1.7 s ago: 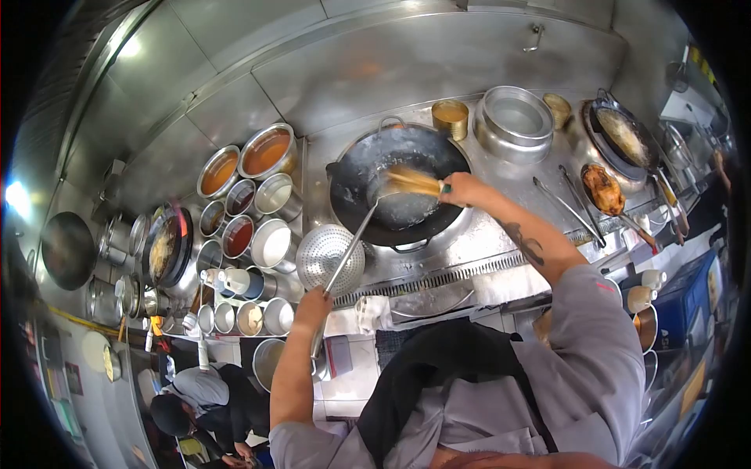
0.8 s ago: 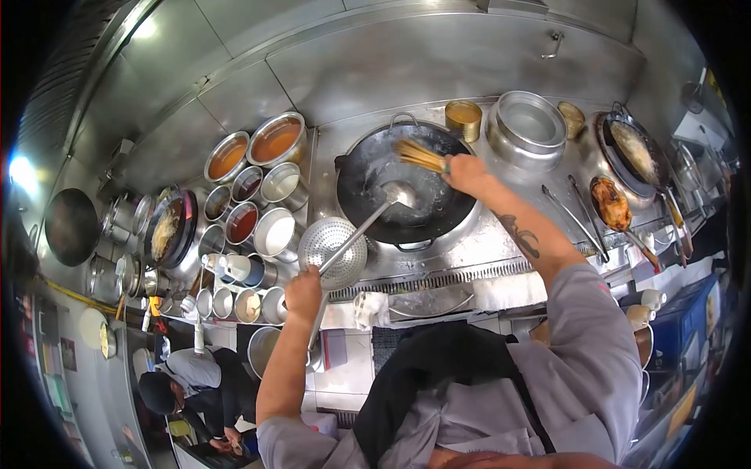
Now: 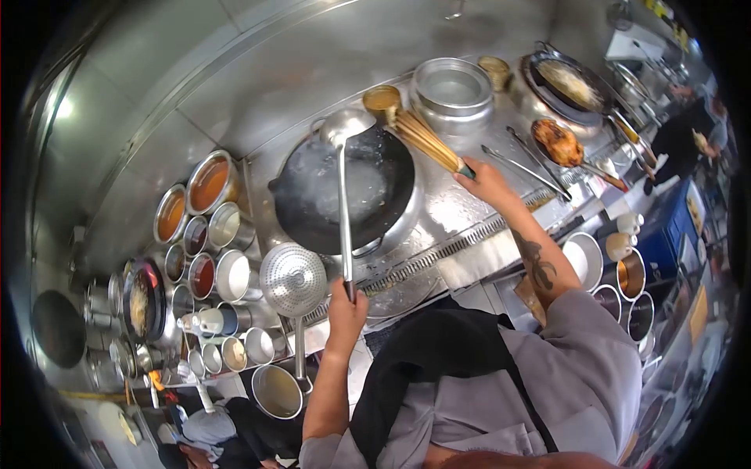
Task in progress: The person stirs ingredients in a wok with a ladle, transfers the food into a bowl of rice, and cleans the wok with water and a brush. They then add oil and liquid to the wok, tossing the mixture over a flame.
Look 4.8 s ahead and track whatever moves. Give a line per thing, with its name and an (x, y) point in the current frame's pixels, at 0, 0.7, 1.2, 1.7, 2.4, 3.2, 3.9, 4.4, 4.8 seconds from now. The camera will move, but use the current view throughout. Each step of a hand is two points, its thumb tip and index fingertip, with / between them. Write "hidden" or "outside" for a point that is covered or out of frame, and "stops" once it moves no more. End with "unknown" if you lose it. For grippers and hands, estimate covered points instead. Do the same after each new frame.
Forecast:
long steel ladle: (344, 199) (465, 215) stops
bamboo wok brush: (434, 148) (484, 177) (333, 221) (340, 196) (323, 172) (369, 161) (350, 211) (379, 168) (320, 170)
left hand: (361, 291)/(352, 284) (462, 256)/(464, 254) (369, 344)/(370, 336) (411, 427)/(411, 430) (374, 414)/(380, 416) (385, 409)/(389, 411) (381, 402)/(384, 406) (381, 407)/(382, 410) (388, 412)/(387, 414)
right hand: (455, 180)/(460, 168) (501, 202)/(492, 208) (355, 216)/(353, 205) (356, 198)/(359, 186) (341, 180)/(347, 170) (388, 177)/(392, 167) (363, 214)/(365, 204) (393, 183)/(396, 175) (339, 180)/(343, 173)

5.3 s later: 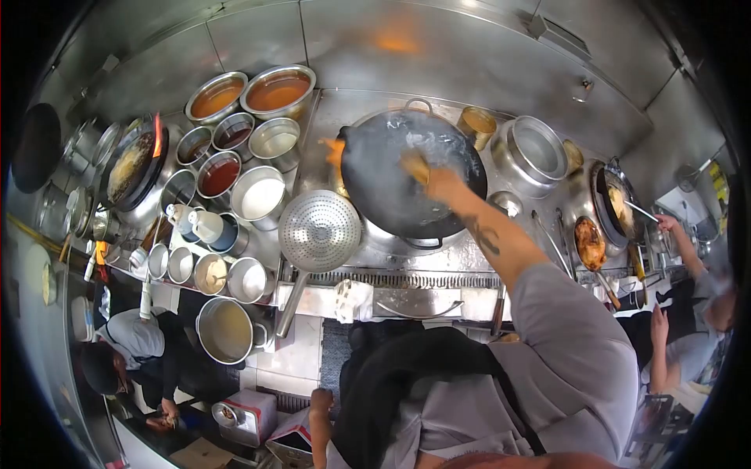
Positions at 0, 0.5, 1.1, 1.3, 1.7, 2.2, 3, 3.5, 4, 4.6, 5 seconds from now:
bamboo wok brush: (420, 171) (454, 190) (433, 170) (425, 206) (471, 179) (433, 184) (541, 304) (540, 260) (436, 222) (497, 146) (451, 194)
black wok: (413, 174) (413, 174) (413, 174) (413, 174) (413, 174) (413, 174) (413, 174) (415, 181) (417, 184) (465, 169) (468, 170)
crumpled white cloth: (353, 300) (353, 300) (353, 300) (353, 300) (353, 300) (355, 297) (402, 245) (370, 241) (363, 232) (431, 192) (425, 197)
left hand: (334, 400)/(330, 403) (329, 394)/(329, 398) (331, 387)/(330, 392) (328, 382)/(327, 388) (330, 372)/(332, 377) (360, 319)/(338, 291) (409, 231)/(427, 242) (402, 242)/(403, 241) (402, 241)/(400, 240) (474, 230)/(453, 206) (473, 230)/(455, 202)
right hand: (432, 190)/(439, 186) (465, 205)/(472, 199) (440, 193)/(445, 188) (442, 218)/(448, 210) (480, 195)/(483, 188) (452, 206)/(457, 198) (542, 323)/(542, 323) (544, 306)/(549, 294) (471, 259)/(460, 257) (521, 156)/(510, 167) (488, 233)/(480, 228)

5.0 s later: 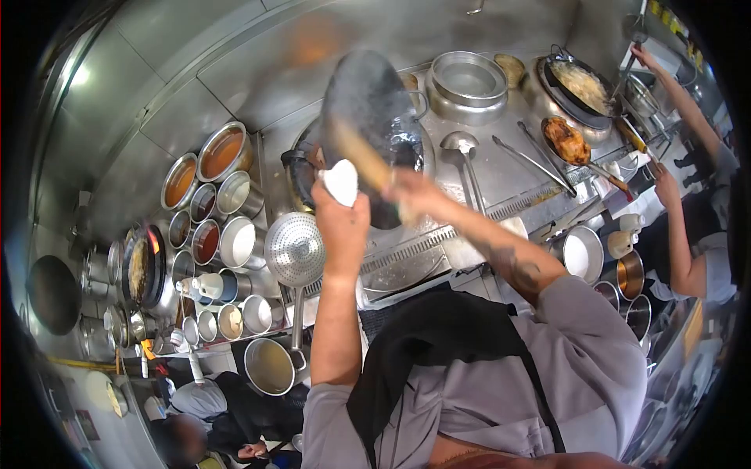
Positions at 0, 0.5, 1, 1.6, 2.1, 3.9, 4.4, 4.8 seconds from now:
bamboo wok brush: (370, 166) (463, 150) (451, 207) stops
black wok: (372, 138) (344, 178) (354, 164) (355, 157) stops
crumpled white cloth: (340, 183) (299, 238) (360, 230) (354, 261) (348, 287) hidden (340, 288) (340, 288)
metal bowl of rice: hidden hidden hidden hidden hidden outside outside (495, 445)
left hand: (357, 194)/(331, 179) (314, 231)/(308, 228) (362, 219)/(364, 219) (351, 260)/(355, 259) (350, 300)/(326, 283) (465, 398)/(471, 391) outside (473, 445)/(471, 441)
right hand: (393, 187)/(391, 185) (468, 176)/(471, 171) (459, 241)/(465, 227) (440, 316)/(444, 304) (451, 340)/(455, 330) outside outside (502, 459)/(498, 459)

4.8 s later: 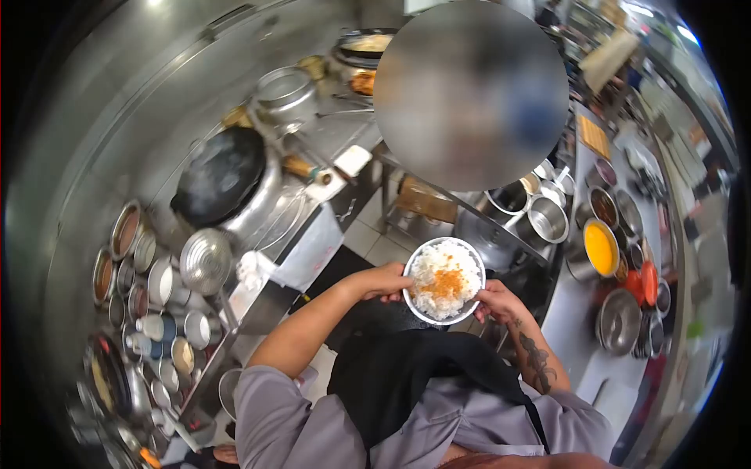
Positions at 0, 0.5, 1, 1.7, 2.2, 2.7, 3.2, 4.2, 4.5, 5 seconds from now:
metal bowl of rice: (444, 280) (280, 286) (235, 369) (219, 431) (205, 417) (195, 418) (190, 414) (173, 411) (184, 421) (185, 428)
small metal spoon: hidden hidden (177, 350) (177, 350) (176, 355) (148, 353) (155, 372) (127, 378) (141, 390) (150, 385)
left hand: (416, 286)/(416, 289) (278, 316)/(284, 316) (256, 387)/(256, 383) (239, 442)/(240, 440) (224, 427)/(225, 424) (210, 424)/(212, 422) (204, 420)/(206, 418) (187, 415)/(188, 413) (197, 425)/(198, 423) (199, 431)/(200, 430)
right hand: (473, 295)/(470, 299) (340, 260)/(334, 261) (305, 241)/(303, 242) (213, 259)/(210, 258) (178, 345)/(178, 341) (153, 347)/(150, 346) (154, 362)/(154, 361) (127, 365)/(127, 364) (140, 380)/(139, 380) (146, 375)/(147, 375)

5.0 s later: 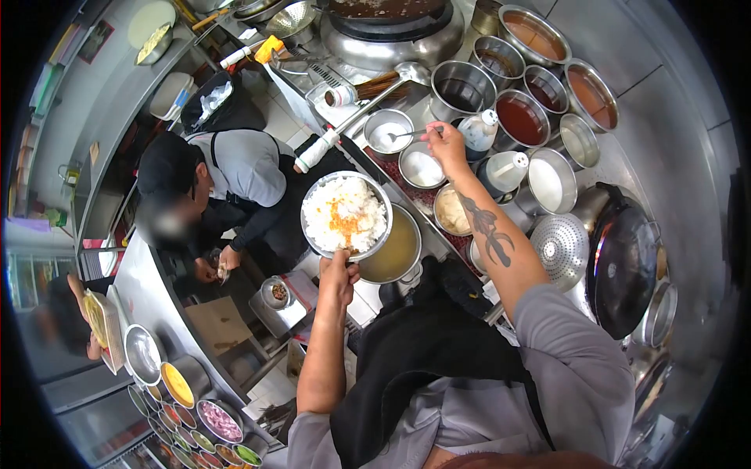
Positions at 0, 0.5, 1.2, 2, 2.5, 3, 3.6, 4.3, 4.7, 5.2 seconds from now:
metal bowl of rice: (346, 216) (348, 206) (347, 193) (377, 206) (387, 240) (385, 242) (399, 230) (386, 234) (403, 240) (455, 303)
small metal spoon: (410, 134) (413, 130) (403, 127) (490, 203) (481, 204) (474, 214) (491, 217) (473, 212) (471, 216) (489, 248)
left hand: (347, 252)/(349, 250) (349, 241)/(351, 239) (350, 227)/(353, 225) (373, 241)/(376, 236) (380, 274)/(383, 270) (378, 275)/(381, 272) (391, 261)/(394, 259) (380, 265)/(384, 262) (393, 269)/(396, 269) (424, 324)/(427, 319)
right hand: (427, 129)/(426, 128) (438, 124)/(437, 124) (421, 121)/(420, 119) (511, 204)/(510, 198) (490, 211)/(490, 208) (487, 214)/(485, 211) (517, 216)/(513, 212) (493, 208)/(491, 206) (486, 227)/(487, 221) (511, 338)/(513, 342)

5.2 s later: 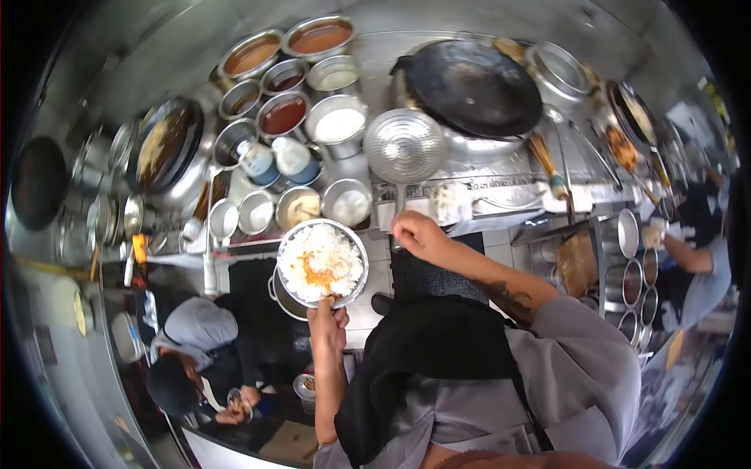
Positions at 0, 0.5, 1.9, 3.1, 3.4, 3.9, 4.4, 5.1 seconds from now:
bamboo wok brush: (547, 165) (547, 165) (547, 165) (547, 165) (547, 165) (556, 159) (610, 182) outside
metal bowl of rice: (322, 263) (544, 263) outside hidden hidden hidden hidden hidden
left hand: (332, 297)/(332, 292) (516, 287)/(517, 285) (578, 458)/(573, 459) (595, 258)/(598, 261) (579, 220)/(580, 218) (577, 188)/(573, 181) (543, 135)/(539, 121) (529, 130)/(524, 133)
right hand: (400, 236)/(402, 235) (552, 317)/(551, 318) (555, 449)/(554, 446) (586, 274)/(585, 273) (593, 219)/(593, 217) (574, 176)/(573, 174) (625, 185)/(616, 186) (528, 7)/(529, 10)

